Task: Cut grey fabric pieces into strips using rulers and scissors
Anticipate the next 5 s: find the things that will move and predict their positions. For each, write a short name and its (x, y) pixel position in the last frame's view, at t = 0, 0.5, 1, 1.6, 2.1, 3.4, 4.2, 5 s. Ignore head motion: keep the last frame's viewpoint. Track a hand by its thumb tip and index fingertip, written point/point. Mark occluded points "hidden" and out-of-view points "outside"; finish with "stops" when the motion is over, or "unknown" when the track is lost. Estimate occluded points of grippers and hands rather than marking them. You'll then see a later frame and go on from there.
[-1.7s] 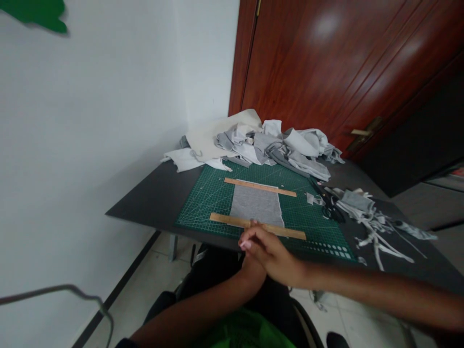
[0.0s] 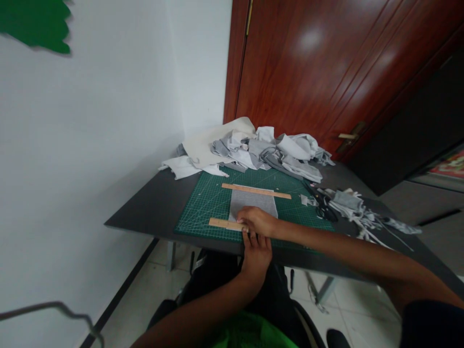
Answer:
pink tailor's chalk: (239, 221) (258, 224) (237, 217) (239, 220) (255, 222) (268, 209) (277, 184) hidden
left hand: (265, 243)/(264, 231) (263, 243)/(263, 231) (262, 244)/(262, 234) (263, 243)/(262, 234) (263, 242)/(262, 230) (264, 244)/(263, 231) (264, 246)/(260, 233) (285, 278)/(261, 234)
right hand: (243, 223)/(242, 227) (257, 223)/(257, 229) (238, 216)/(235, 220) (240, 222)/(240, 226) (254, 223)/(256, 228) (268, 208)/(267, 210) (278, 183)/(275, 187) (268, 193)/(265, 193)

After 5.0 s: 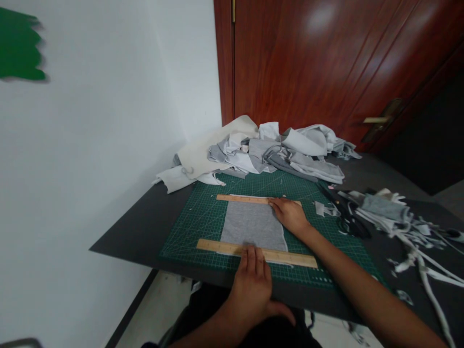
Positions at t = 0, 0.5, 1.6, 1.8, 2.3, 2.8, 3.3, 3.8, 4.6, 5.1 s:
wooden ruler: (257, 253) (255, 252) (247, 243) (248, 244) (255, 213) (271, 202) (274, 199) (278, 201) (282, 206) (282, 206)
wooden ruler: (258, 201) (258, 201) (258, 201) (258, 201) (258, 201) (268, 197) (273, 193) hidden hidden hidden
grey fabric square: (254, 226) (254, 226) (254, 226) (254, 226) (253, 228) (250, 219) (250, 218) (241, 234) (252, 244) (255, 246)
left hand: (294, 325)/(262, 257) (280, 277)/(264, 256) (276, 271)/(257, 245) (277, 276)/(260, 252) (278, 277)/(260, 264) (260, 255)/(247, 241) (241, 237)/(236, 238) (237, 242)/(233, 245) (248, 250)/(239, 252) (244, 254)/(241, 245)
right hand: (271, 204)/(268, 202) (271, 204)/(268, 201) (260, 253)/(256, 241) (261, 255)/(257, 241) (267, 219)/(267, 221) (277, 210)/(283, 205) (279, 205)/(285, 208) (279, 207)/(288, 204) (250, 253)/(263, 248) (261, 247)/(257, 242)

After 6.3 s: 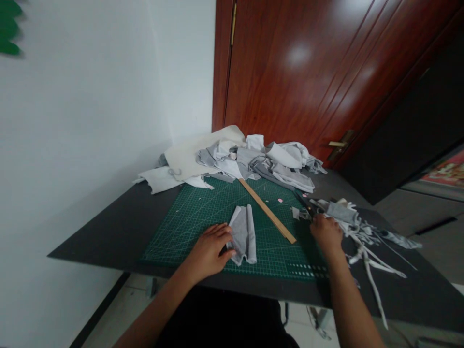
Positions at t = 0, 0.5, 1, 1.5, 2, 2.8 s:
black scissors: (310, 210) (315, 214) (317, 212) (320, 211) (308, 216) (263, 322)
left hand: (232, 254)/(235, 246) (227, 255)/(239, 250) (228, 257)/(239, 250) (229, 259)/(240, 251) (230, 260)/(236, 266) (231, 275)/(233, 268)

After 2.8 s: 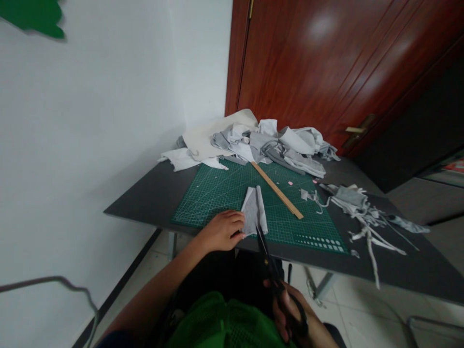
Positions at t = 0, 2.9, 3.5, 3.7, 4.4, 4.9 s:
black scissors: (270, 268) (256, 283) (255, 283) (254, 283) (252, 270) (251, 268)
right hand: (283, 289)/(264, 286) (260, 316)/(251, 294) (259, 315)/(247, 293) (258, 315)/(248, 293) (257, 292)/(252, 282) (253, 288)/(249, 278)

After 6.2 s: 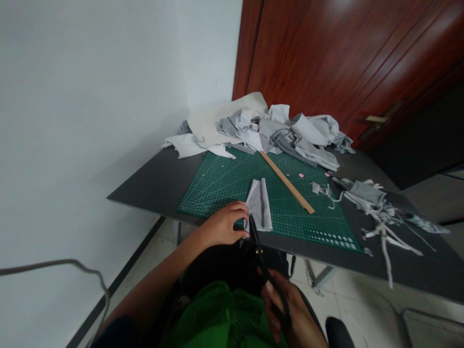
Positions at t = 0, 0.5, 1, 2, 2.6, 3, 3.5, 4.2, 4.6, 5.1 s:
grey fabric square: (258, 206) (257, 205) (257, 206) (257, 206) (257, 210) (257, 209) (263, 213) (273, 216) stops
black scissors: (262, 260) (258, 254) (255, 249) (255, 250) (267, 248) (268, 243) (271, 242) (275, 248) stops
left hand: (247, 235)/(249, 225) (247, 235)/(249, 224) (247, 237)/(248, 225) (247, 237)/(248, 226) (250, 248)/(250, 238) (257, 228)/(257, 223) (261, 205)/(264, 203) (269, 236)/(282, 222) (274, 227)/(267, 220) (261, 220)/(267, 221)
right hand: (265, 280)/(258, 272) (258, 271)/(257, 261) (254, 264)/(254, 256) (255, 265)/(253, 256) (275, 268)/(268, 259) (276, 257)/(269, 252) (285, 254)/(273, 252) (283, 263)/(275, 258) (286, 263)/(276, 259) (288, 265)/(278, 259)

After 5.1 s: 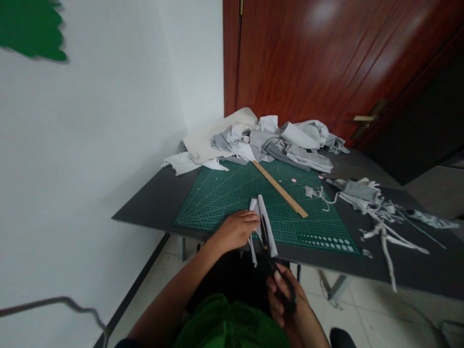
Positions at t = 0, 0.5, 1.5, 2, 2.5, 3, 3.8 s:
black scissors: (268, 255) (272, 265) (263, 260) stops
left hand: (254, 229)/(261, 229) (246, 233)/(247, 227) (247, 236)/(249, 229) stops
right hand: (277, 272)/(272, 267) (285, 289)/(279, 282) (267, 278)/(269, 272) (267, 278)/(269, 272) (265, 279)/(268, 271) (267, 279)/(269, 271) (273, 276)/(273, 272)

